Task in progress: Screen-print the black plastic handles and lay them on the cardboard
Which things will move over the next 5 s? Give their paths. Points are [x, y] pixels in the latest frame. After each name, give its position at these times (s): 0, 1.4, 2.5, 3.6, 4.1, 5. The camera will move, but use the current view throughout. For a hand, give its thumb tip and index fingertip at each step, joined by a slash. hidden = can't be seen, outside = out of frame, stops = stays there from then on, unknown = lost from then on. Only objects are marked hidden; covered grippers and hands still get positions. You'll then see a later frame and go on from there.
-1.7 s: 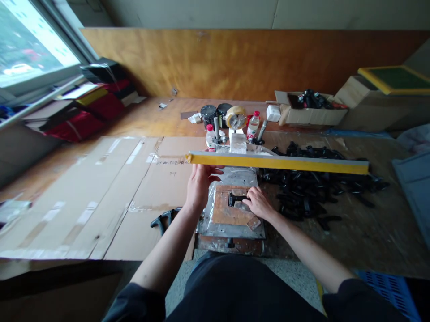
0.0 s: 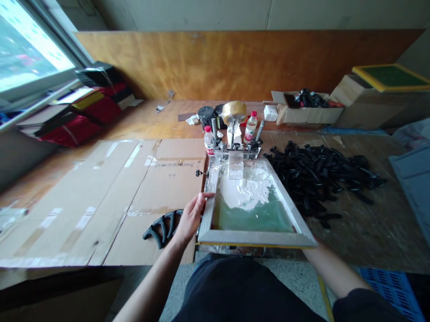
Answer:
aluminium screen-printing frame: [247, 197] [246, 200] [264, 157] stops
ink-covered squeegee: [236, 167] [236, 172] [236, 143] stops
black plastic handle: [179, 217] [179, 217] [179, 217] [179, 217] [181, 216] [146, 190]
black plastic handle: [171, 224] [171, 224] [171, 224] [171, 224] [170, 217] [129, 186]
black plastic handle: [163, 228] [163, 228] [163, 228] [163, 228] [160, 218] [114, 184]
black plastic handle: [154, 235] [154, 235] [154, 235] [154, 235] [151, 224] [104, 186]
black plastic handle: hidden hidden [233, 202] [143, 235] [141, 233] [96, 192]
black plastic handle: hidden hidden hidden [285, 188] [241, 199] [241, 200]
left hand: [203, 195]/[212, 194] [211, 204]/[210, 196] [230, 209]/[235, 210] [154, 231]/[151, 238] [184, 227]/[174, 221] [164, 207]/[160, 200]

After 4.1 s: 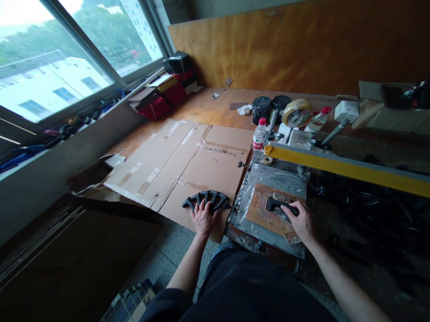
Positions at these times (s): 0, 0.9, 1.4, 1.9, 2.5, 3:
aluminium screen-printing frame: [343, 164] [343, 164] [343, 164] [343, 164] [343, 164] [292, 198]
black plastic handle: [223, 201] [203, 171] [212, 133] [215, 123] [222, 130] [222, 130]
black plastic handle: [216, 199] [194, 165] [207, 130] [211, 120] [217, 130] [217, 130]
black plastic handle: [208, 198] [185, 161] [201, 128] [206, 119] [213, 129] [213, 129]
black plastic handle: [200, 199] [176, 159] [196, 127] [201, 119] [208, 129] [208, 129]
black plastic handle: [190, 204] [171, 163] [191, 129] [196, 120] [203, 130] [203, 130]
left hand: [218, 210]/[210, 202] [207, 187]/[205, 180] [213, 144]/[210, 139] [215, 137]/[211, 130] [219, 162]/[217, 159] [258, 171]/[264, 177]
right hand: [283, 206]/[288, 208] [208, 196]/[203, 195] [216, 202]/[211, 194] unknown

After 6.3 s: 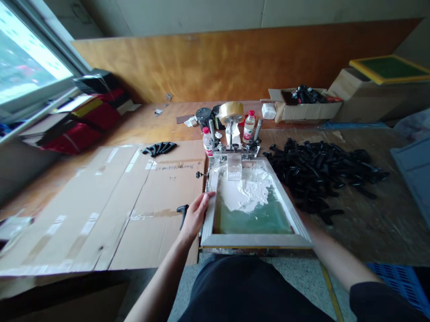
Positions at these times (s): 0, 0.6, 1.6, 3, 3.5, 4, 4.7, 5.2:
aluminium screen-printing frame: [247, 199] [245, 199] [255, 165] [256, 155] [247, 199] [249, 198] [243, 200] [244, 200]
ink-covered squeegee: [234, 168] [235, 203] [236, 146] [236, 146] [236, 146] [236, 146] [235, 210] [236, 203]
left hand: [208, 196]/[213, 194] [217, 208]/[214, 200] [198, 163]/[208, 162] [194, 162]/[208, 167] [203, 195]/[213, 196] [205, 191]/[213, 193] [216, 205]/[214, 198] [216, 205]/[214, 198]
right hand: [265, 185]/[264, 183] [243, 202]/[240, 205] [269, 169]/[268, 174] [240, 202]/[232, 199] unknown

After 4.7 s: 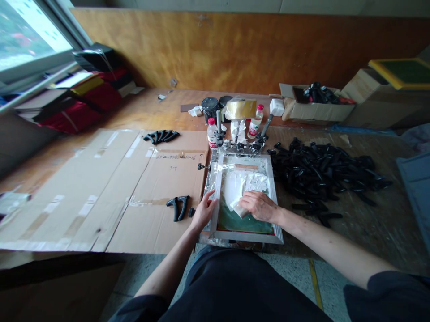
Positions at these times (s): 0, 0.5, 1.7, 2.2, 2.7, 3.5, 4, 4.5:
aluminium screen-printing frame: [245, 196] [246, 197] [269, 155] [269, 155] [252, 196] [245, 196] [250, 197] [270, 154]
ink-covered squeegee: [240, 207] [240, 199] [242, 137] [242, 137] [242, 137] [244, 198] [241, 169] [245, 137]
left hand: [217, 199]/[215, 192] [217, 198]/[214, 192] [171, 209]/[172, 215] [190, 175]/[190, 180] [210, 189]/[215, 184] [217, 200]/[215, 194] [215, 196]/[213, 188] [206, 159]/[214, 157]
right hand: [246, 204]/[244, 207] [240, 198]/[236, 196] [303, 206]/[295, 203] [244, 196]/[239, 193] [280, 178]/[273, 176] [246, 201]/[244, 203] [242, 170]/[239, 158] [248, 194]/[252, 194]

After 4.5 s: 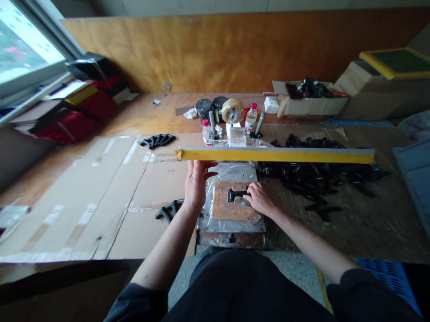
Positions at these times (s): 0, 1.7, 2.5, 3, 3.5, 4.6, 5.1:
aluminium screen-printing frame: [259, 152] [246, 195] [244, 195] [244, 195] [259, 152] [260, 153] [259, 149]
ink-covered squeegee: [237, 137] [237, 137] [240, 205] [234, 174] [237, 136] stops
black plastic handle: [237, 194] [157, 221] stops
black plastic handle: hidden hidden hidden hidden [238, 195] [155, 229] [151, 230]
black plastic handle: hidden hidden hidden hidden hidden [280, 171] [235, 194]
left hand: [199, 161]/[208, 158] [206, 191]/[211, 188] [216, 200]/[213, 194] [215, 199]/[212, 192] [194, 154]/[208, 151] [164, 222]/[163, 236] [190, 155]/[201, 156]
right hand: [246, 193]/[250, 193] [270, 179]/[271, 178] [244, 205]/[242, 207] [234, 182]/[230, 172] [251, 188]/[255, 187] [279, 177]/[282, 172] [238, 200]/[232, 192]

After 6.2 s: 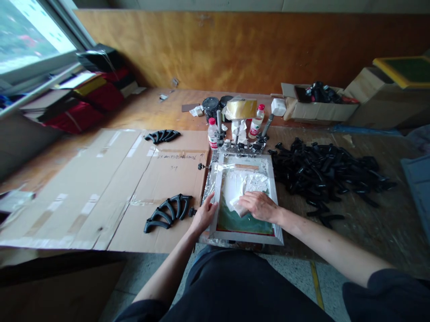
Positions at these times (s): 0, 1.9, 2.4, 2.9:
ink-covered squeegee: [241, 207] [243, 143] stops
white wiping rag: hidden hidden [260, 146] [290, 159]
right hand: [247, 203]/[243, 206] [280, 155]/[276, 155] [262, 144]/[263, 143] [293, 158]/[292, 154]

